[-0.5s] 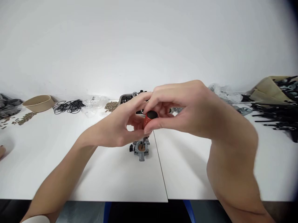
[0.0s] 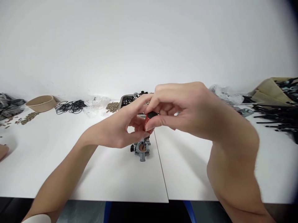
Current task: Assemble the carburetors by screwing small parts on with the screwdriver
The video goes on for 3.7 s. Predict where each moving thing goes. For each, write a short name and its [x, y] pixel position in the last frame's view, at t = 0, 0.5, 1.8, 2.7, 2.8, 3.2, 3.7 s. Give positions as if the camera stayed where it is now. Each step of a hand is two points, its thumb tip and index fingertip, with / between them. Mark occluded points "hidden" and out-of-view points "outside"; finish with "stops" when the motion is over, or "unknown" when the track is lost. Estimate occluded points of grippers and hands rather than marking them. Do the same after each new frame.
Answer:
red-handled screwdriver: [149, 126] [149, 126] [146, 128] [146, 124] [145, 126] [147, 129] [118, 132]
left hand: [157, 139]/[167, 118] [154, 137]/[167, 108] [151, 135]/[156, 127] [149, 127]/[159, 119] [149, 129]/[158, 124] [157, 139]/[152, 126] [111, 125]/[113, 117]
right hand: [147, 121]/[154, 123] [152, 118]/[155, 124] [153, 116]/[148, 123] [158, 135]/[155, 118] [147, 152]/[149, 127] [138, 157]/[144, 135] [137, 156]/[142, 140]

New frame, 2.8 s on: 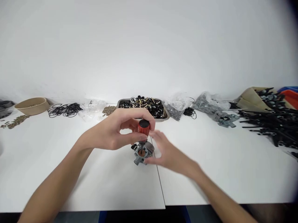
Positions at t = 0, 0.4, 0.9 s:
red-handled screwdriver: [143, 133] [145, 135] [117, 138]
left hand: [147, 135]/[156, 131] [155, 144]/[150, 132] [110, 131]/[112, 123]
right hand: [145, 157]/[146, 132] [135, 162]/[142, 140] [134, 161]/[140, 144]

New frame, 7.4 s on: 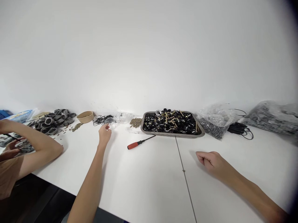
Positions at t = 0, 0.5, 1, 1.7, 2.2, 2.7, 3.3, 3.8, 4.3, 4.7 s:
small clear plastic cap: [110, 123] [105, 127] [107, 128] [111, 129] [111, 127] [114, 126] [116, 126] [107, 124] [112, 128] [112, 128]
right hand: [206, 163]/[209, 162] [205, 163]/[207, 163] [205, 163]/[208, 163] [204, 163]/[206, 163] [204, 163]/[205, 164] [204, 163]/[205, 165] stops

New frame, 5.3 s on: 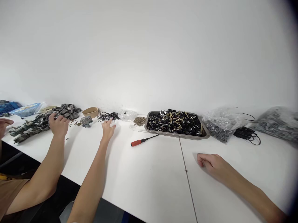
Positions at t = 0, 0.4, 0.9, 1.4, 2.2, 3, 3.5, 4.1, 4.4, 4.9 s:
gray metal carburetor: [85, 122] [85, 122] [85, 122] [85, 122] [85, 122] [86, 122] [105, 116] [177, 173] [169, 171] [169, 167]
small clear plastic cap: [115, 125] [114, 125] [111, 126] [110, 127] hidden [112, 131] stops
right hand: [205, 163]/[206, 167] [205, 164]/[206, 168] [204, 164]/[205, 168] [204, 164]/[205, 167] [205, 161]/[203, 165] [204, 157]/[202, 161] [205, 159]/[201, 162] [206, 160]/[202, 164] [197, 164]/[187, 155] [175, 172]/[170, 159]

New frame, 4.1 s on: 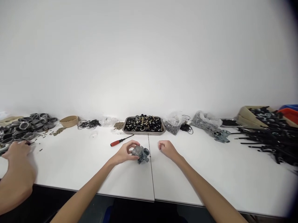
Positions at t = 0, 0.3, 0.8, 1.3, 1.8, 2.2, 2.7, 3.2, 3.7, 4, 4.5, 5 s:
small clear plastic cap: [94, 134] [94, 134] [94, 134] [89, 132] [89, 128] [85, 126] [84, 123] [86, 122] [84, 123] stops
left hand: [139, 157]/[140, 145] [133, 160]/[135, 145] [114, 133]/[116, 127] [93, 133]/[91, 129] [91, 129]/[91, 126] [87, 127]/[85, 125] [86, 123]/[84, 121] [88, 121]/[85, 119] [104, 120]/[103, 121] [118, 139]/[118, 141] [122, 141]/[122, 140] [122, 141]/[122, 140]
right hand: [163, 146]/[161, 149] [154, 148]/[150, 144] [140, 154]/[139, 148] [140, 152]/[139, 148] [140, 152]/[139, 148] [140, 152]/[139, 148] [140, 151]/[139, 147] [143, 147]/[141, 141] [144, 142]/[142, 145] [149, 139]/[148, 142] [147, 142]/[146, 144] [129, 123]/[130, 121]

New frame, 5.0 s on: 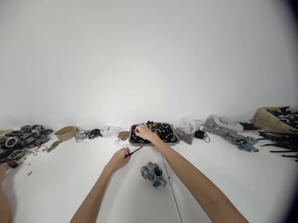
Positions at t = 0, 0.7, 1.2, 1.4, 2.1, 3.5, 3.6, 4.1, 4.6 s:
gray metal carburetor: [153, 174] [153, 174] [153, 174] [153, 174] [149, 177] [144, 175] stops
brass shaft with black lever: hidden [137, 129] [134, 146] [131, 145] [134, 182] [139, 177] stops
left hand: [129, 156]/[129, 155] [129, 148]/[128, 148] [133, 146]/[134, 147] [132, 145]/[132, 146] [135, 179]/[133, 187] [138, 176]/[137, 174] [138, 177]/[136, 175] [137, 174]/[137, 176] [138, 174]/[138, 177]
right hand: [136, 133]/[136, 132] [135, 129]/[136, 130] [138, 151]/[133, 146] [153, 171]/[142, 153] [152, 203]/[142, 166] [145, 196]/[140, 163] stops

